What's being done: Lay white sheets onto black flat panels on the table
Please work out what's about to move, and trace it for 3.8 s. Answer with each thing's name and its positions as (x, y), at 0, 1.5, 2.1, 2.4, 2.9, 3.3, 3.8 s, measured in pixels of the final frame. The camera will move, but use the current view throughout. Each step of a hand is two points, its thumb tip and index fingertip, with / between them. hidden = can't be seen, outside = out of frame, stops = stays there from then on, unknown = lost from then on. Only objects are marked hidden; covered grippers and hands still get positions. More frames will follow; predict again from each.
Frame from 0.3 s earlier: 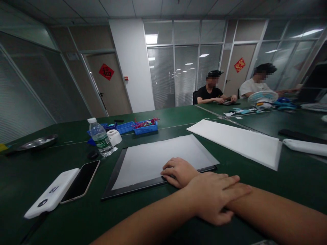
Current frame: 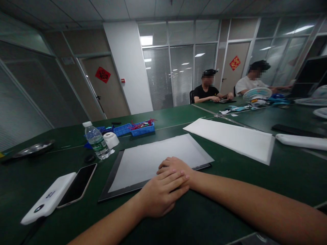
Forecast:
translucent sheet: (228, 137) (228, 137) (230, 143) (191, 149) (163, 161) (157, 164) (155, 165)
left hand: (176, 200)/(191, 188) (118, 167)/(119, 161) (121, 168)/(121, 162) (120, 169)/(122, 162) (120, 164)/(119, 161) stops

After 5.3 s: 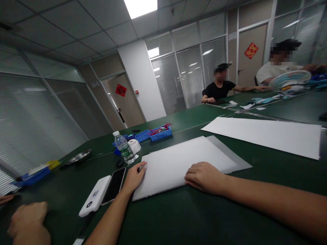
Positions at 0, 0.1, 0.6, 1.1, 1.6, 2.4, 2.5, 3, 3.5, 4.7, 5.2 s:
translucent sheet: (189, 162) (187, 162) (182, 164) (176, 169) (176, 169) (176, 169) (176, 169) hidden hidden hidden hidden
opaque white sheet: (261, 134) (261, 134) (261, 134) (261, 134) (249, 140) (212, 140) (204, 147) (189, 160) (185, 160) (177, 166) (178, 165)
right hand: (187, 182)/(187, 182) (187, 183)/(185, 183) (190, 186)/(180, 185) (214, 140)/(214, 131) (220, 140)/(216, 137) (201, 151)/(194, 147) (196, 160)/(188, 157) (191, 173)/(183, 167) (208, 148)/(212, 148) (200, 153)/(203, 152) (203, 149)/(206, 145)

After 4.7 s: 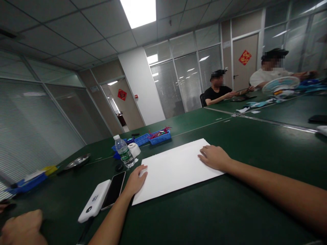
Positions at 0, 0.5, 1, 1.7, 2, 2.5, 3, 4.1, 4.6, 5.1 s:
black flat panel: hidden hidden hidden (179, 163) (179, 161) (182, 158) (183, 149) (233, 133) stops
opaque white sheet: (177, 168) (178, 168) (178, 168) (178, 159) (178, 158) (181, 151) (180, 144) hidden hidden hidden
left hand: (146, 172)/(147, 167) (146, 171)/(146, 167) (148, 172)/(146, 166) (147, 172)/(145, 166) (144, 168)/(143, 165) (144, 171)/(145, 161) (143, 165)/(147, 162) (142, 170)/(141, 165) stops
right hand: (198, 155)/(202, 155) (201, 151)/(205, 148) (207, 145)/(209, 144) (209, 142)/(207, 136) (210, 139)/(208, 139) (219, 133)/(218, 136) (218, 134)/(225, 119) (224, 122)/(223, 121) (228, 123)/(226, 123) (227, 124)/(226, 124)

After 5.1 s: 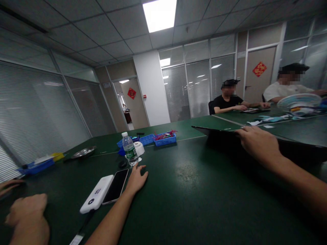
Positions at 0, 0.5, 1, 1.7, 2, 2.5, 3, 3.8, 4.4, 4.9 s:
black flat panel: (248, 145) (247, 145) (226, 153) (182, 179) (190, 194) stops
opaque white sheet: hidden (262, 133) (262, 133) (262, 133) (262, 133) (262, 133) (266, 139) (277, 152) (218, 159) (198, 168)
right hand: (243, 135)/(240, 135) (243, 134)/(240, 134) (224, 146)/(223, 140) (199, 196)/(196, 186) (222, 153)/(220, 145) (235, 146)/(241, 142) (235, 146)/(243, 142) (239, 150)/(242, 153) (205, 174)/(208, 176) (205, 170)/(207, 169)

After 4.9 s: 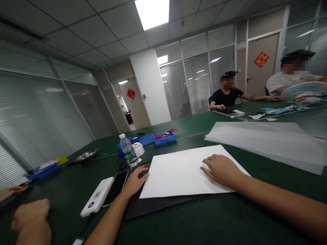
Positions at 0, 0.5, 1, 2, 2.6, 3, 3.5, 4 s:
translucent sheet: (261, 141) (261, 141) (261, 141) (261, 141) (262, 141) (257, 142) (211, 161) hidden
opaque white sheet: (188, 172) (180, 180) (177, 177) (179, 174) stops
right hand: (202, 170)/(205, 169) (201, 175)/(202, 169) (201, 173)/(201, 163) (206, 167)/(204, 159) (235, 147)/(239, 146) (240, 143)/(239, 144) (205, 170)/(203, 171) unknown

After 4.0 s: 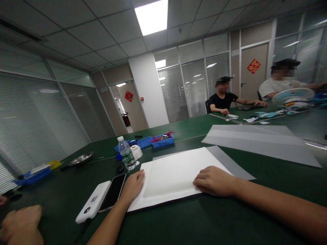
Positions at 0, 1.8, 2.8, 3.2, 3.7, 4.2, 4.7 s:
translucent sheet: (255, 146) (255, 146) (215, 157) (198, 168) (190, 172) (184, 174) (180, 176)

